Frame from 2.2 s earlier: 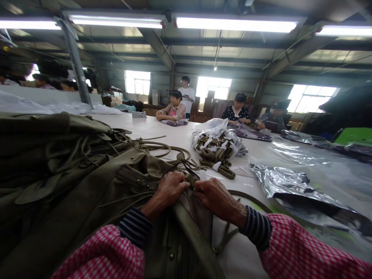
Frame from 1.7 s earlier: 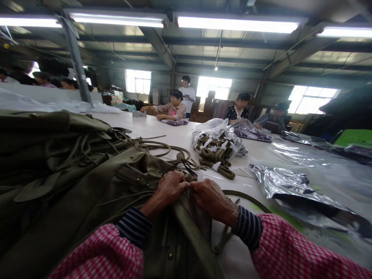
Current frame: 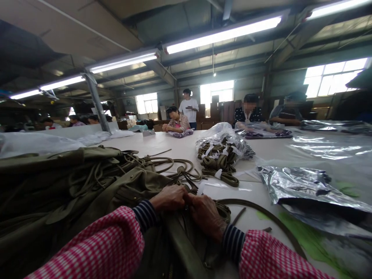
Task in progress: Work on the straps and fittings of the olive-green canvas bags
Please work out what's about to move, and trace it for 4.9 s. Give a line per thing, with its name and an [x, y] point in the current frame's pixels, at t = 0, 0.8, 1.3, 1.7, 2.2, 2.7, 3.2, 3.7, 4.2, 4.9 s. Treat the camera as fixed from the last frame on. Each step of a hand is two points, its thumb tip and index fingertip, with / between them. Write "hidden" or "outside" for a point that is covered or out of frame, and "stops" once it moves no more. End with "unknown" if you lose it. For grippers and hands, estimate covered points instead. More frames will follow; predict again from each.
olive-green canvas bag: [169, 231] [170, 209] [162, 234] [160, 235] [161, 234] [159, 234] [157, 231] [158, 232] [159, 233] [161, 233]
left hand: [179, 204]/[182, 206] [180, 200]/[179, 201] [181, 198]/[182, 199] [186, 197]/[182, 192] [185, 205]/[188, 202] [185, 202]/[186, 206] [184, 196]/[183, 200] [185, 195]/[184, 200] [184, 198]/[186, 202] [184, 199]/[186, 203]
right hand: [193, 207]/[185, 203] [191, 207]/[187, 202] [192, 214]/[187, 206] [185, 210]/[181, 208] [185, 207]/[189, 206] [191, 208]/[193, 201] [184, 196]/[186, 198] [185, 189]/[188, 198] [184, 192]/[188, 202] [183, 194]/[187, 201]

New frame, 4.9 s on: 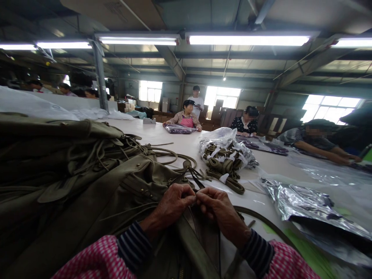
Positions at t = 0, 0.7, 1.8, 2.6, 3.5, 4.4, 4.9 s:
olive-green canvas bag: [169, 231] [168, 230] [185, 241] [182, 199] [184, 220] [183, 247] [162, 240]
left hand: [195, 198]/[196, 203] [194, 199]/[194, 204] [209, 210]/[212, 220] [203, 160]/[198, 167] [194, 165]/[189, 168] outside unknown

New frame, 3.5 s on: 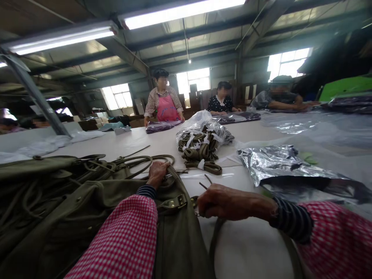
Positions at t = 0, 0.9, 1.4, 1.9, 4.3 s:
olive-green canvas bag: [163, 229] outside [119, 277] outside [134, 275]
left hand: [169, 163]/[166, 167] outside unknown
right hand: [210, 219]/[205, 225] outside outside outside [226, 264]/[227, 270]

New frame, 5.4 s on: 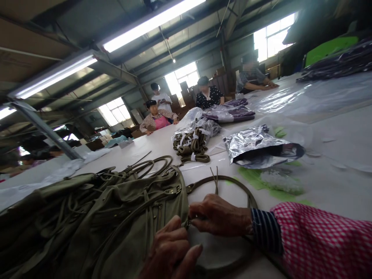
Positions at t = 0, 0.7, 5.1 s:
olive-green canvas bag: [142, 229] [143, 229] [136, 223]
left hand: [194, 246]/[186, 267] [200, 251]/[190, 247] [73, 227]/[92, 222]
right hand: [195, 225]/[194, 223] [202, 209]/[196, 203] [201, 225]/[205, 226]

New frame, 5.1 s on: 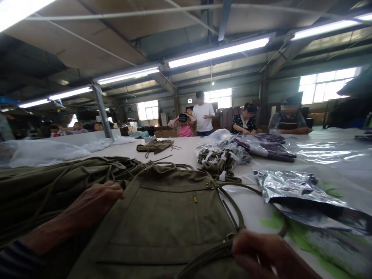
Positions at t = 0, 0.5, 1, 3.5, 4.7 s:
olive-green canvas bag: [166, 221] [177, 215] [174, 216] [177, 223] [177, 198]
left hand: [114, 199]/[125, 202] [203, 193]/[205, 185] [206, 197]/[207, 190] [158, 204]/[163, 191] [214, 175]/[211, 176]
right hand: [236, 258]/[238, 262] [224, 260]/[227, 259] [240, 194]/[235, 194] [275, 276]/[258, 271] [212, 180]/[216, 180]

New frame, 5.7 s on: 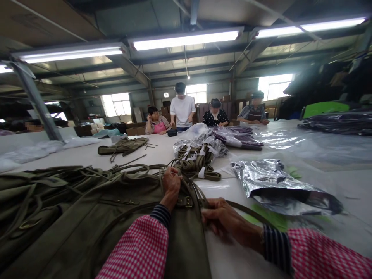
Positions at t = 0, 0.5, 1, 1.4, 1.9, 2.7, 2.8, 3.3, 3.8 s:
olive-green canvas bag: [151, 229] [154, 234] [127, 259] [146, 242] [141, 250] [137, 225] [138, 223] [139, 216] [139, 218]
left hand: [181, 177]/[177, 173] [181, 181]/[184, 179] [204, 252]/[202, 251] [196, 255]/[194, 258] [157, 235]/[150, 237] [160, 225]/[163, 232] [158, 225]/[168, 213] [162, 222]/[168, 226] [157, 218]/[163, 224]
right hand: [200, 209]/[204, 218] [240, 246]/[244, 260] [265, 276]/[247, 260] [185, 233]/[183, 230] [188, 226]/[192, 230] [174, 213]/[172, 207] [171, 213]/[172, 210] [179, 208]/[179, 208] [199, 177]/[201, 175]

